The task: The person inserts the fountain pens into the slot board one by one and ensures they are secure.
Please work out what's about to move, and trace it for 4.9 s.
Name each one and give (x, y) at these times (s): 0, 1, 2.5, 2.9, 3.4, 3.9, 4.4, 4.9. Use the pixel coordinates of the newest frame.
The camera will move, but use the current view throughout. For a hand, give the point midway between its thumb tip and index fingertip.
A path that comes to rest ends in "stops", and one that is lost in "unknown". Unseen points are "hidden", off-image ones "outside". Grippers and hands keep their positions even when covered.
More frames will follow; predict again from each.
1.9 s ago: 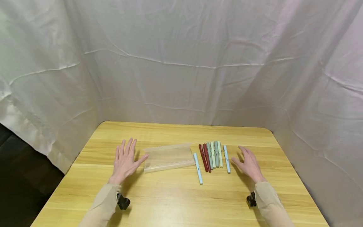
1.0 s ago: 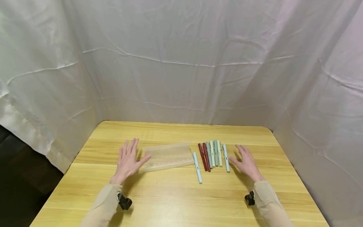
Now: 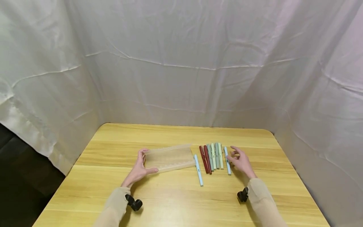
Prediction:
clear plastic slot board: (169, 159) (170, 163) hidden (171, 164) stops
light blue fountain pen: (227, 160) (226, 163) (228, 163) (226, 162) (218, 157) (206, 156) (201, 157) (199, 159)
right hand: (230, 151) (227, 153) (231, 153) (231, 152) (223, 148) (212, 148) (206, 149) (201, 152)

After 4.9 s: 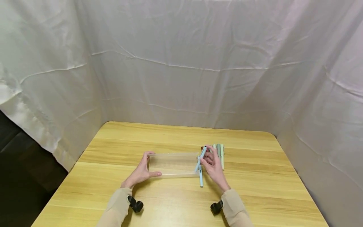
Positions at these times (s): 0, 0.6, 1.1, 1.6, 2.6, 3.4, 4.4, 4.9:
right hand: (204, 152) (201, 152) (199, 151) (198, 152) (199, 151) (201, 152) (217, 154) (223, 152)

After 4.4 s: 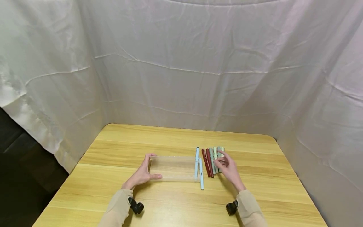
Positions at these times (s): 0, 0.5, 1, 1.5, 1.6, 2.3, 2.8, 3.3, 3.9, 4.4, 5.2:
pale green fountain pen: (222, 158) (222, 158) (222, 158) (222, 158) (222, 158) (222, 158) (222, 160) (223, 165) (223, 165) stops
right hand: (217, 156) (224, 154) (226, 156) (225, 156) (225, 156) (225, 156) (224, 157) (225, 161) (225, 156) stops

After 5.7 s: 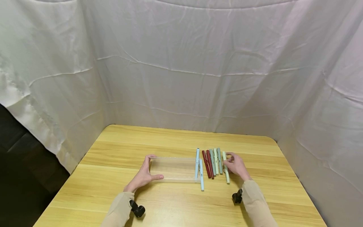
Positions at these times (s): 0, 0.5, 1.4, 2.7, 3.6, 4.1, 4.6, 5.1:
pale green fountain pen: (226, 167) (224, 164) (223, 160) (201, 162) (197, 163) (195, 164) (193, 164) (192, 164)
right hand: (226, 158) (224, 154) (222, 148) (205, 152) (199, 155) (197, 155) (193, 156) (192, 155)

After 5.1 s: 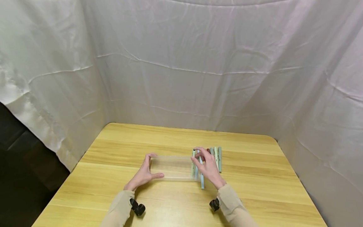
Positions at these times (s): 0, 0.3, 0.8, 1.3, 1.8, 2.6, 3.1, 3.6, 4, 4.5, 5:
gray-green fountain pen: (220, 160) (220, 160) (220, 160) (220, 160) (220, 160) (220, 160) (220, 159) (222, 163) (223, 163) (222, 167) (223, 167)
right hand: (193, 154) (193, 153) (194, 152) (194, 152) (193, 152) (216, 153) (219, 156) stops

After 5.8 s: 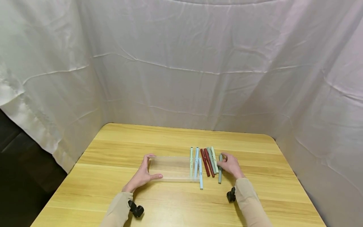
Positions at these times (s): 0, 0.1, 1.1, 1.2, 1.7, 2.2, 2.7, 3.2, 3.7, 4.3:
gray-green fountain pen: (220, 168) (220, 169) (221, 169) (221, 170) (221, 169) (218, 166) (215, 163) (210, 160) (205, 161) (201, 159)
right hand: (221, 158) (221, 158) (223, 159) (223, 159) (223, 158) (222, 155) (219, 153) (215, 151) (210, 151) (204, 150)

